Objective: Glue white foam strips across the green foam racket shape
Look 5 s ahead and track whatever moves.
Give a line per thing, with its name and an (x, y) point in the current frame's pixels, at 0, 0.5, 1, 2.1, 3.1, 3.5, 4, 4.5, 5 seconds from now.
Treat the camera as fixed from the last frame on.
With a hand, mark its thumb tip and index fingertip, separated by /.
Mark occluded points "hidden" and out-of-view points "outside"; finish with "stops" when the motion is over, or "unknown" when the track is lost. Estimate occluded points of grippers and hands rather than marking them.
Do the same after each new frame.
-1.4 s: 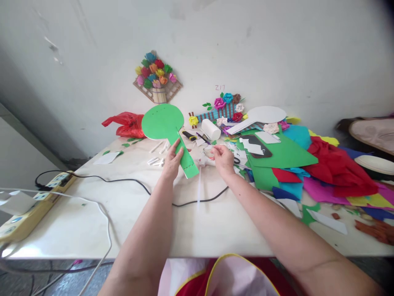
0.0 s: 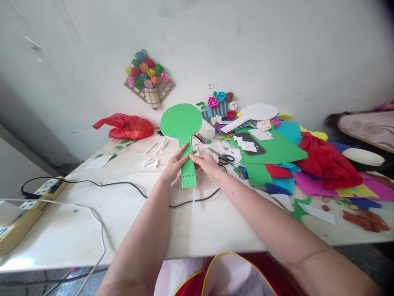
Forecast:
green foam racket shape: (182, 132) (176, 130) (170, 129) (163, 129) (176, 129) (194, 130) (210, 132) (220, 132) (215, 133)
left hand: (189, 155)/(188, 143) (185, 153)/(183, 141) (183, 151)/(180, 140) (179, 150)/(174, 139) (182, 152)/(170, 141) (190, 158)/(189, 143) (194, 160)/(188, 145) (195, 160)/(189, 148) (192, 160)/(189, 150)
right hand: (190, 156)/(192, 165) (189, 155)/(192, 167) (188, 158)/(191, 167) (188, 162)/(191, 168) (201, 149)/(205, 160) (199, 149)/(199, 155) (202, 145)/(207, 154) (206, 144)/(206, 152) (205, 147)/(204, 152)

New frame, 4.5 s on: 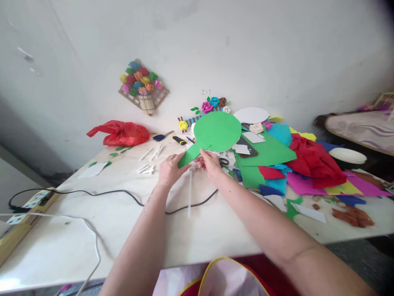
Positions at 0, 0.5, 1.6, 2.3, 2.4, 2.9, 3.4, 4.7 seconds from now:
green foam racket shape: (213, 136) (208, 139) (187, 133) (180, 136) (182, 138) (191, 147) (198, 148) (200, 148)
white hot glue gun: (194, 167) (194, 167) (194, 163) (204, 152) (206, 153) (203, 149) (206, 146) (201, 151)
left hand: (190, 165)/(184, 153) (187, 165)/(185, 155) (177, 161)/(175, 155) (173, 161)/(169, 154) (174, 163)/(170, 155) (178, 168)/(174, 160) (179, 168)/(178, 157) (186, 166)/(185, 162)
right hand: (200, 149)/(201, 157) (199, 152)/(199, 157) (199, 168)/(200, 160) (205, 159)/(206, 155) (206, 161)/(204, 159) (203, 161)/(201, 159) (204, 158)/(202, 158) (201, 162)/(201, 164)

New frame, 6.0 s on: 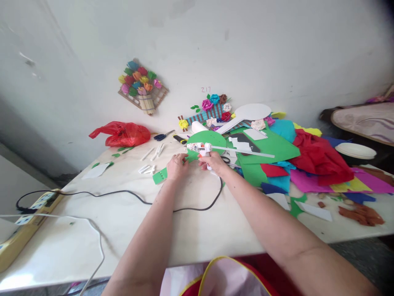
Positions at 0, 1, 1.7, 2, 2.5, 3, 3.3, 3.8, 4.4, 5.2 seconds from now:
white hot glue gun: (201, 149) (195, 157) (190, 159) (187, 161) stops
left hand: (186, 162)/(188, 157) (172, 165)/(172, 164) (166, 164)/(165, 164) (164, 164)/(162, 164) stops
right hand: (200, 159)/(199, 157) (193, 166)/(197, 168) (187, 168)/(191, 169) (182, 167)/(186, 168) stops

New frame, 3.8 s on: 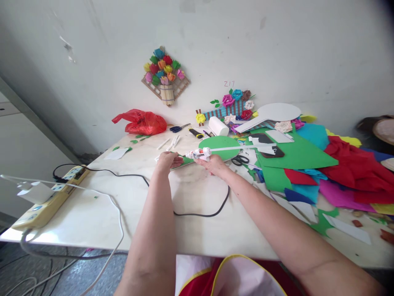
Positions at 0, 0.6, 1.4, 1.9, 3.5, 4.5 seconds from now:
white hot glue gun: (201, 155) (201, 155) (202, 155) (203, 155) hidden (196, 137)
left hand: (179, 154)/(179, 154) (179, 153)/(179, 153) (178, 154)/(178, 154) (178, 153)/(178, 153) (183, 151)/(182, 150) (193, 153)/(192, 156)

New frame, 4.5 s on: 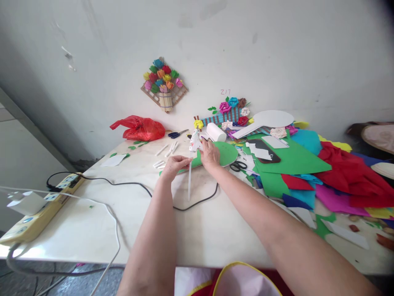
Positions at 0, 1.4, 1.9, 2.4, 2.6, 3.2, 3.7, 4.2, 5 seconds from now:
white hot glue gun: (195, 143) (206, 150) (207, 158) (203, 160) stops
left hand: (192, 160)/(191, 162) (184, 170)/(182, 166) (179, 172)/(177, 172) (177, 172)/(176, 172) (177, 172)/(176, 172) (179, 169)/(177, 170) (181, 168)/(177, 168) stops
right hand: (201, 150)/(202, 139) (203, 157)/(206, 159) (203, 165)/(208, 168) (199, 168)/(207, 170) stops

